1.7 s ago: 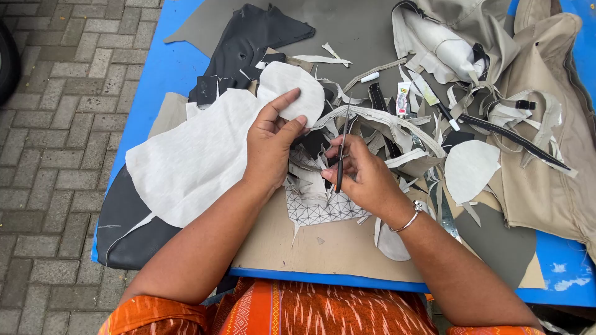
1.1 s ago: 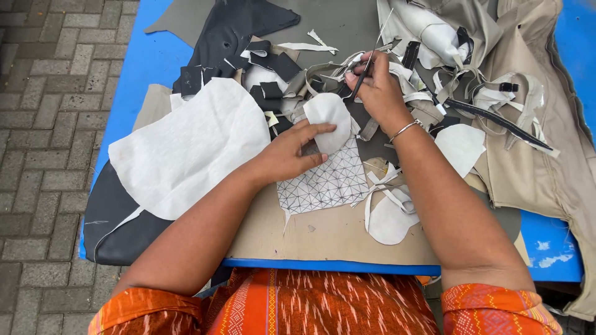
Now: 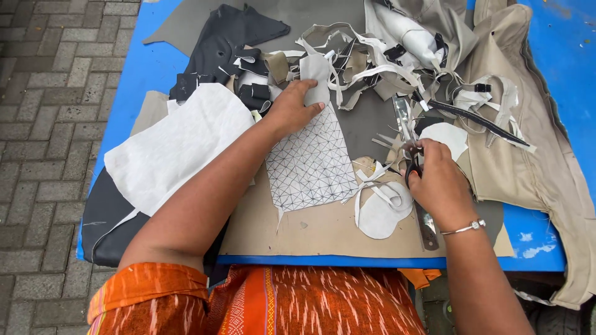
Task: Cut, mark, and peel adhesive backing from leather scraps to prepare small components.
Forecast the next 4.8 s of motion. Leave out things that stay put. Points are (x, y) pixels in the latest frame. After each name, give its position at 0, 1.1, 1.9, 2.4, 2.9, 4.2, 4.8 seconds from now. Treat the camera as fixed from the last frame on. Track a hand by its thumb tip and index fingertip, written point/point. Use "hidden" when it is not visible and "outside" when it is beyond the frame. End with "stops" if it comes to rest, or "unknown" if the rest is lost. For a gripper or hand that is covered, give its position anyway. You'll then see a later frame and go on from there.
small white leather piece: (316, 78) (312, 121) (306, 117) stops
orange and black scissors: (408, 154) (401, 182) (332, 154) (378, 141) (381, 125) stops
steel ruler: (414, 172) (373, 188) (338, 174) (336, 177) (336, 177) (330, 173) (330, 171)
black pen with white end: (417, 96) (417, 96) (417, 96) (417, 96) (415, 91) (365, 108) (353, 127)
left hand: (321, 105)/(315, 83) (312, 164)/(310, 134) (314, 143)/(322, 112) (324, 161)/(318, 138) (324, 162)/(320, 131) stops
right hand: (410, 175)/(421, 144) (400, 206)/(403, 172) (338, 177)/(334, 147) (377, 144)/(380, 115) (416, 102)/(421, 89) (365, 115)/(361, 106) (349, 127)/(350, 122)

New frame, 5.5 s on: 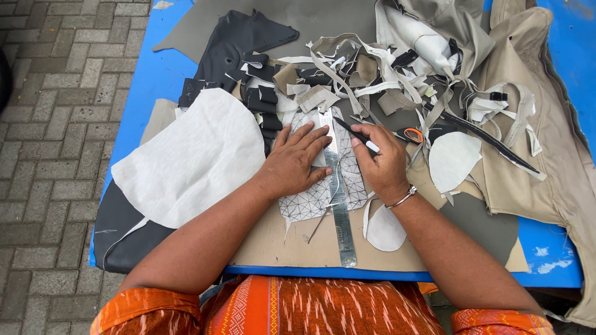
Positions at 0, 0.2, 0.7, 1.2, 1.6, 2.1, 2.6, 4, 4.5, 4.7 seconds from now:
small white leather piece: (312, 130) (312, 130) (316, 155) (316, 157) (317, 157) (317, 158) (318, 157) (317, 154) (325, 144) (326, 160)
steel ruler: (337, 186) (337, 185) (337, 184) (336, 184) (336, 185) (337, 185) (337, 185) (338, 185) (374, 161) (368, 156)
black pen with white end: (357, 135) (355, 133) (357, 134) (353, 136) (352, 138) (352, 153) (359, 164) (351, 129) (375, 118) (370, 119)
left hand: (331, 170)/(329, 139) (332, 170)/(329, 139) (331, 171)/(328, 140) (332, 171)/(328, 140) (332, 170)/(329, 140) (332, 171)/(328, 140) (332, 171)/(329, 141) (326, 172)/(320, 144) (314, 173)/(323, 165) (315, 187)/(315, 181)
right hand: (355, 135)/(353, 127) (353, 135)/(351, 127) (357, 135)/(355, 129) (353, 137)/(350, 130) (349, 140)/(348, 132) (348, 153)/(347, 147) (355, 163)/(354, 161) (334, 179)/(343, 148) (372, 168)/(368, 134) (372, 171)/(366, 139)

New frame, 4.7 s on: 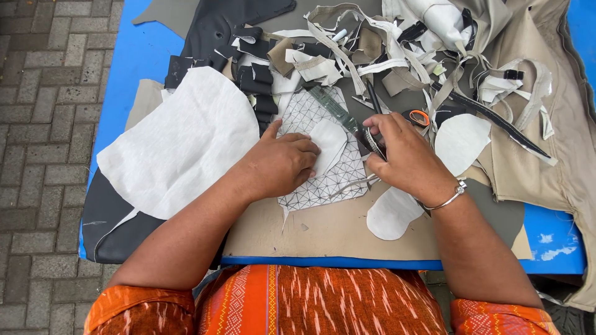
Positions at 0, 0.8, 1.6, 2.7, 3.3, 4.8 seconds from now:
small white leather piece: (326, 145) (329, 133) (328, 134) (324, 135) (327, 133) (323, 160)
steel ruler: (371, 141) (352, 159) (353, 157) (351, 154) (353, 155) (356, 157)
black pen with white end: (374, 100) (379, 108) (373, 120) (358, 126) (370, 134) (352, 119)
left hand: (314, 174)/(314, 167) (336, 182)/(336, 150) (340, 182)/(339, 146) (340, 182)/(340, 145) (340, 183)/(339, 145) (325, 154)/(318, 144)
right hand: (375, 157)/(368, 123) (375, 116)/(365, 106) (375, 116)/(363, 112) (358, 127)/(347, 123) (367, 127)/(359, 131) (355, 161)/(350, 135)

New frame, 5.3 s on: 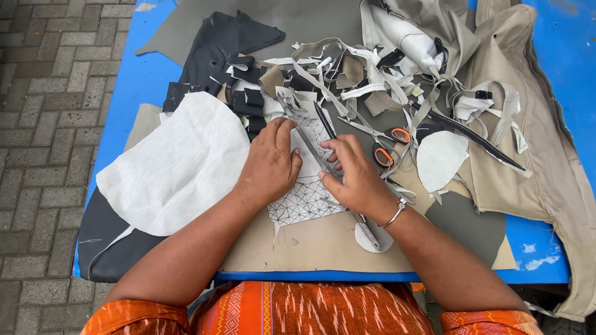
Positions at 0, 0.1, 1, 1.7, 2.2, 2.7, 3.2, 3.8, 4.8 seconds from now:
small white leather piece: (304, 154) (302, 156) (300, 166) (298, 168) (298, 167) (298, 168) (298, 168) (297, 169) (313, 162)
steel ruler: (328, 169) (331, 173) (318, 192) (312, 192) (313, 194) (314, 194) (313, 193) (313, 194) (357, 170)
black pen with white end: (327, 126) (340, 128) (341, 139) (340, 146) (334, 148) (333, 148) (334, 158) (336, 178) (357, 121)
left hand: (296, 150)/(295, 122) (312, 155)/(297, 126) (317, 186)/(306, 155) (314, 189)/(309, 146) (314, 188)/(309, 146) (314, 189)/(310, 146) (314, 189)/(309, 146) (314, 189)/(309, 146) (291, 177)/(311, 174)
right hand: (325, 175)/(323, 145) (334, 170)/(333, 133) (340, 143)/(331, 131) (337, 146)/(330, 138) (332, 148)/(325, 141) (330, 148)/(322, 141) (330, 158)/(326, 154) (329, 175)/(330, 178) (350, 177)/(346, 139)

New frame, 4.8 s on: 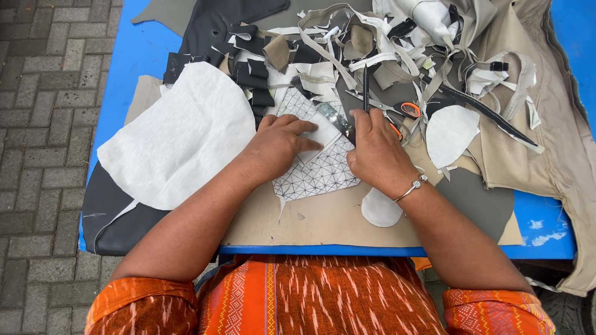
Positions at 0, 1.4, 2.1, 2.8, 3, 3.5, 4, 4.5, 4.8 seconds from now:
steel ruler: (365, 144) (344, 164) (344, 165) (345, 165) (346, 165) (346, 165) (346, 164) (339, 149) (361, 133)
black pen with white end: (366, 93) (363, 119) (360, 120) (367, 134) (371, 126) (362, 124) (376, 135) (346, 108) (376, 89)
left hand: (297, 151)/(317, 149) (328, 152)/(324, 120) (328, 152)/(324, 120) (328, 152)/(324, 120) (328, 152)/(324, 120) (328, 153)/(325, 120) (328, 152)/(324, 120) (312, 152)/(312, 129) (306, 150)/(318, 146)
right hand: (357, 152)/(354, 112) (358, 119)/(351, 114) (355, 120)/(349, 115) (356, 131)/(352, 132) (359, 124)/(354, 122) (352, 123)/(347, 119) (358, 132)/(356, 132) (340, 164)/(338, 133) (365, 143)/(362, 114)

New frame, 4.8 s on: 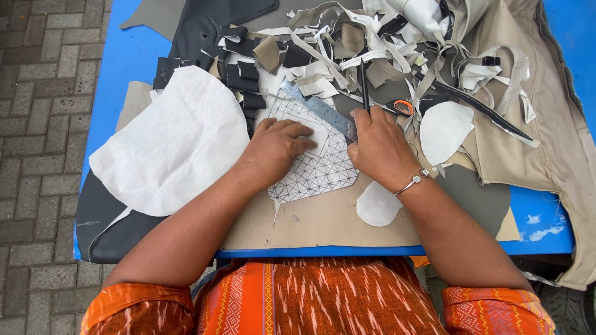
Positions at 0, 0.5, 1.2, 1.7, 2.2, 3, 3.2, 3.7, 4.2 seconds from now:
small white leather piece: (312, 138) (309, 139) (300, 112) (280, 84) (279, 83) (287, 89) (287, 90) (294, 95) (298, 101)
orange and black scissors: (384, 108) (384, 108) (385, 122) (337, 113) (325, 131) (322, 128) (323, 130) (326, 128) (329, 129)
steel ruler: (352, 133) (339, 140) (345, 141) stops
black pen with white end: (364, 88) (356, 90) (331, 101) stops
left hand: (300, 151)/(312, 146) (307, 148)/(299, 111) (290, 121)/(280, 78) (277, 94)/(273, 68) (282, 102)/(269, 69) (290, 108)/(279, 75) (292, 108)/(281, 76) (295, 115)/(286, 83) (298, 121)/(290, 91)
right hand: (358, 142)/(355, 113) (351, 144)/(347, 114) (391, 134)/(391, 105) (352, 135)/(336, 111) (330, 151)/(320, 129) (328, 146)/(318, 127) (328, 152)/(319, 134) stops

